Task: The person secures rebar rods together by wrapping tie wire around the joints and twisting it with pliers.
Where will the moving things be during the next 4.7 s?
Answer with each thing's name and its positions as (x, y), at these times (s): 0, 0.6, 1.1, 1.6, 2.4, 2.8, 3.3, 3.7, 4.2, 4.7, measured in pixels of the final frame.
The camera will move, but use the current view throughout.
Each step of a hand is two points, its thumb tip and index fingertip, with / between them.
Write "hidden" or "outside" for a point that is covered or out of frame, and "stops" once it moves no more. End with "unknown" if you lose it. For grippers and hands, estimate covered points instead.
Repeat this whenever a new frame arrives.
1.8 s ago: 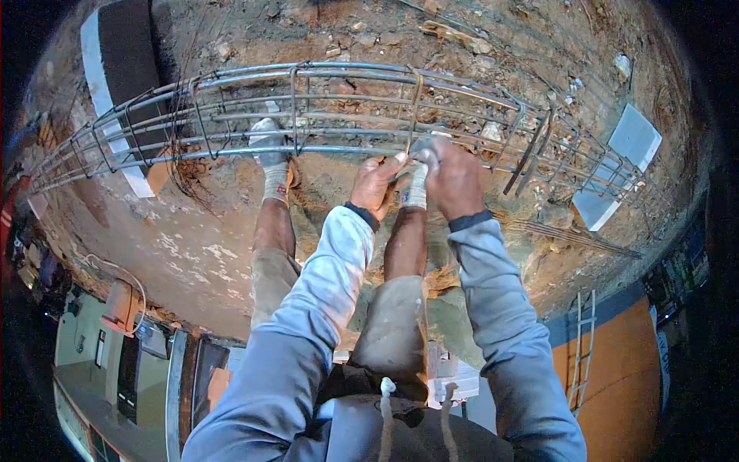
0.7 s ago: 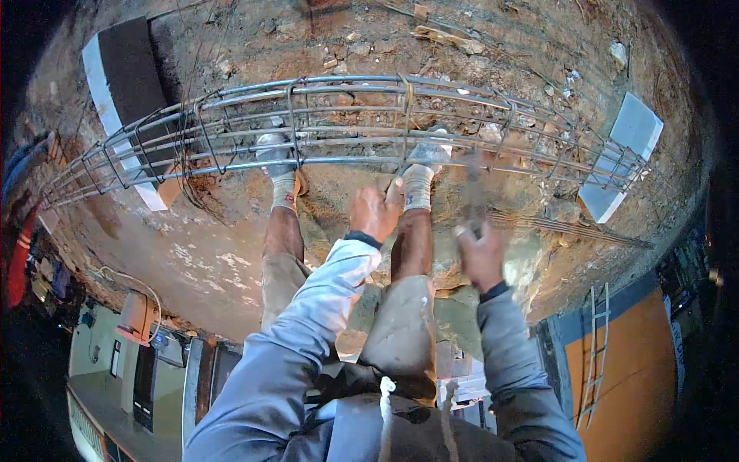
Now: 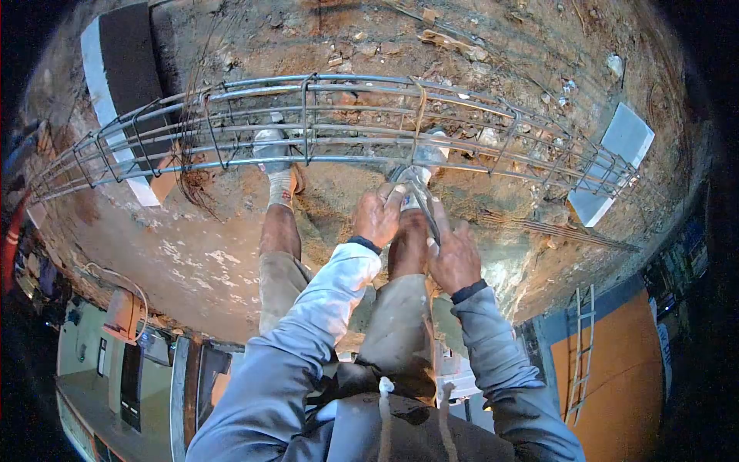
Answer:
steel pincer pliers: (425, 206) (411, 198) (415, 218) (405, 195) (406, 192) (399, 188) (383, 222) (459, 125) (454, 133) (454, 133)
thin tie wire: (410, 171) (408, 167) (410, 167) hidden hidden hidden hidden (311, 181) (335, 204) (359, 168)
left hand: (403, 190)/(401, 197) (432, 189)/(422, 196) (425, 189)/(434, 193) (428, 192)/(404, 203) (424, 185)/(404, 187) (407, 184)/(392, 190) (362, 200)/(360, 193) (310, 184)/(317, 186) (325, 189)/(312, 196) (359, 151)/(345, 151)
right hand: (438, 244)/(441, 204) (403, 259)/(421, 237) (406, 257)/(402, 266) (379, 250)/(387, 247) (394, 254)/(398, 246) (388, 246)/(400, 217) (376, 244)/(382, 230) (440, 154)/(473, 138) (342, 216)/(341, 208) (360, 182)/(354, 172)

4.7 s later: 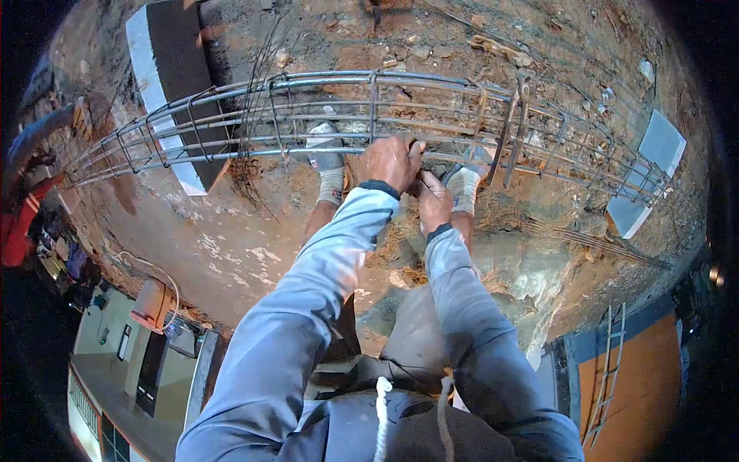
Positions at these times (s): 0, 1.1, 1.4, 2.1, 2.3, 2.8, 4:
thin tie wire: (419, 164) (366, 164) (364, 161) (371, 156) stops
left hand: (422, 146)/(408, 146) (351, 175)/(358, 168) (352, 166)/(360, 168) (364, 147)/(367, 146) (356, 152)/(362, 153) (361, 154)/(365, 147) (362, 158)/(379, 164)
right hand: (418, 180)/(412, 170) (366, 160)/(376, 162) (369, 163)/(379, 164) (365, 157)/(379, 162) (368, 159)/(379, 162) (372, 198)/(376, 189) (496, 145)/(529, 137)

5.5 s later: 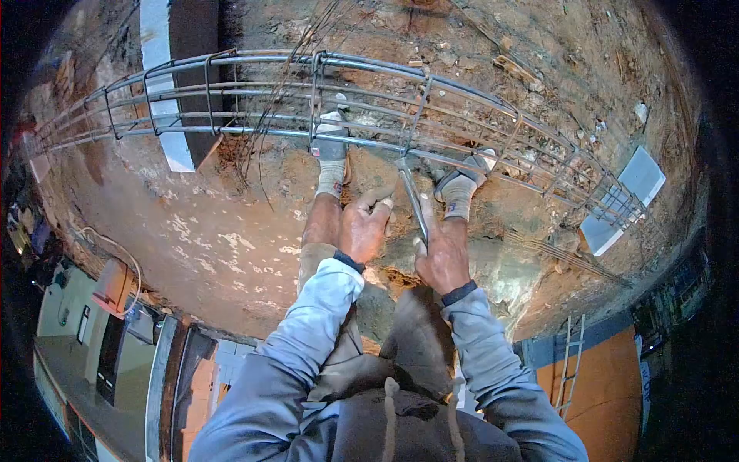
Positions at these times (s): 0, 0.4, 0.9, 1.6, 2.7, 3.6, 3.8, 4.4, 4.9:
steel pincer pliers: (413, 202) (412, 227) (413, 223) (456, 182) (444, 207) (422, 215) (412, 200) (404, 202) (365, 218)
left hand: (390, 202)/(393, 191) (424, 193)/(426, 194) (420, 182)/(428, 195) (433, 154)/(459, 159) (420, 167)/(441, 176) (423, 171)/(440, 177) (424, 173)/(424, 186) (404, 174)/(393, 176) (334, 167)/(335, 167)
right hand: (424, 243)/(432, 198) (413, 250)/(392, 262) (413, 262)/(399, 267) (501, 198)/(505, 185) (459, 233)/(465, 254) (429, 256)/(425, 268) (403, 256)/(396, 252) (395, 254)/(386, 258) (348, 259)/(335, 252)

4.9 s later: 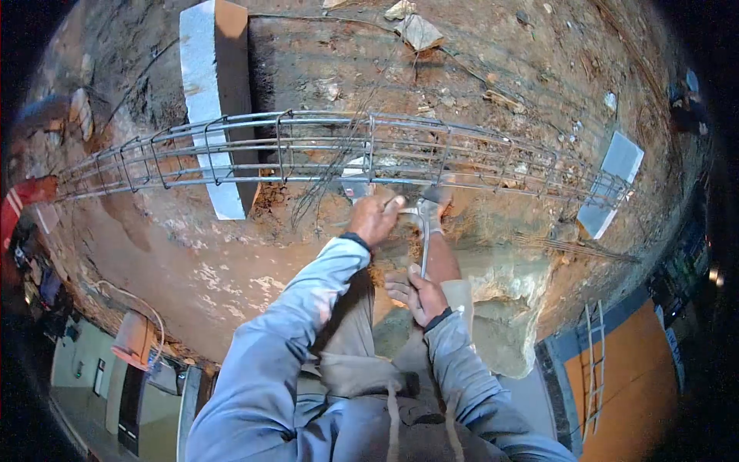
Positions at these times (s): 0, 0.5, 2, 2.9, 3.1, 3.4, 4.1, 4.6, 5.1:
steel pincer pliers: (420, 236) (497, 170) (476, 169) stops
thin tie wire: hidden (353, 140) (384, 196) (387, 184) (386, 182) (372, 186) (365, 187) stops
left hand: (398, 202)/(395, 202) (354, 164)/(349, 161) (384, 200)/(392, 197) (398, 176)/(385, 173) (400, 176)/(386, 172) (377, 187)/(367, 183) (358, 178)/(362, 182) (349, 165)/(358, 177) (361, 183)/(364, 187)
right hand: (412, 268)/(399, 266) (478, 199)/(489, 201) (480, 216)/(490, 204) (381, 192)/(374, 186) (379, 186)/(372, 179) (368, 185)/(365, 183) (364, 192)/(364, 198) (366, 195)/(364, 197) (359, 193)/(365, 193)

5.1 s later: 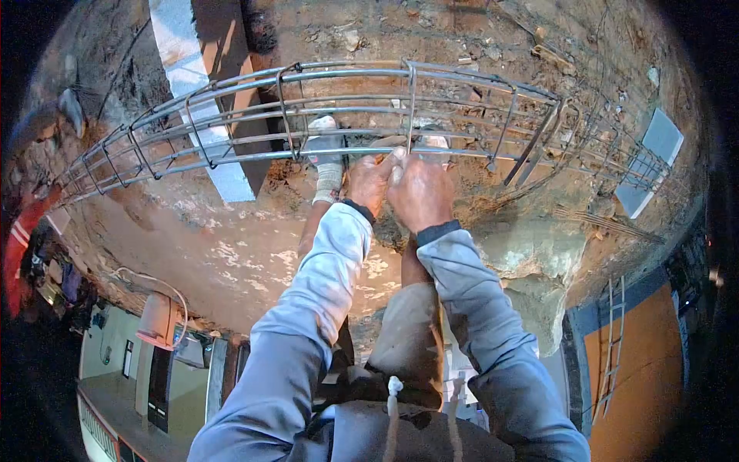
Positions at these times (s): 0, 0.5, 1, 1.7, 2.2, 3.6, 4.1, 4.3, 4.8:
steel pincer pliers: (536, 142) (536, 142) (545, 131) (425, 219) (423, 209) (457, 167) (469, 172) (459, 123) (469, 193)
left hand: (398, 154)/(402, 159) (406, 155)/(413, 159) (411, 164)/(415, 166) (395, 146)/(405, 165) (399, 150)/(400, 168) (420, 138)/(450, 149) (438, 129)/(448, 144) (416, 112)/(441, 114) (444, 152)/(458, 163)
right hand: (398, 170)/(404, 169) (419, 155)/(427, 148) (523, 148)/(550, 151) (427, 261)/(434, 220) (434, 252)/(436, 206) (473, 172)/(510, 164) (508, 177)/(510, 164) (494, 103)/(514, 90) (491, 231)/(509, 216)

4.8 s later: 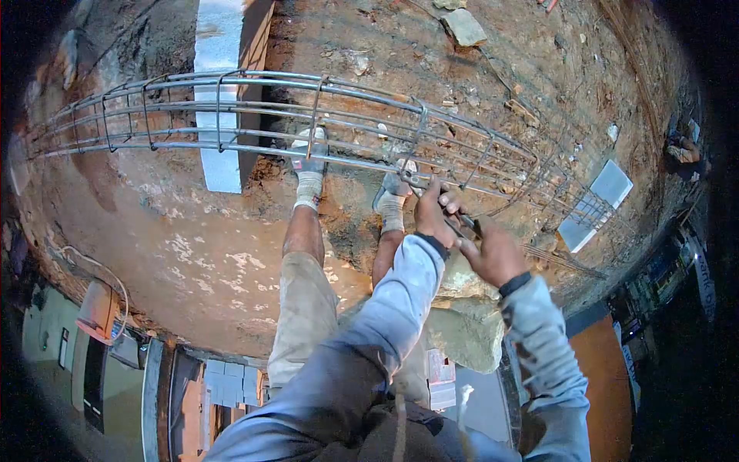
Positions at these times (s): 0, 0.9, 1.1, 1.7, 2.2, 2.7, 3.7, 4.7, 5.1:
steel pincer pliers: (448, 210) (433, 222) (428, 224) (424, 230) (430, 235) (482, 228) (552, 217) (531, 179) (530, 177)
thin tie wire: hidden hidden hidden hidden hidden hidden (550, 188) (421, 155) (463, 180)
left hand: (433, 177)/(443, 186) (432, 180)/(435, 197) (426, 187)/(437, 195) (436, 186)/(430, 196) (449, 182)/(424, 174) (549, 194)/(533, 170) (540, 207)/(532, 199) (426, 175)/(418, 174) (471, 200)/(462, 187)
right hand: (465, 239)/(478, 229) (437, 249)/(450, 246) (421, 258)/(429, 271) (420, 257)/(403, 255) (426, 254)/(417, 259) (451, 276)/(443, 262) (532, 223)/(533, 218) (516, 198)/(524, 197) (515, 199)/(522, 196)

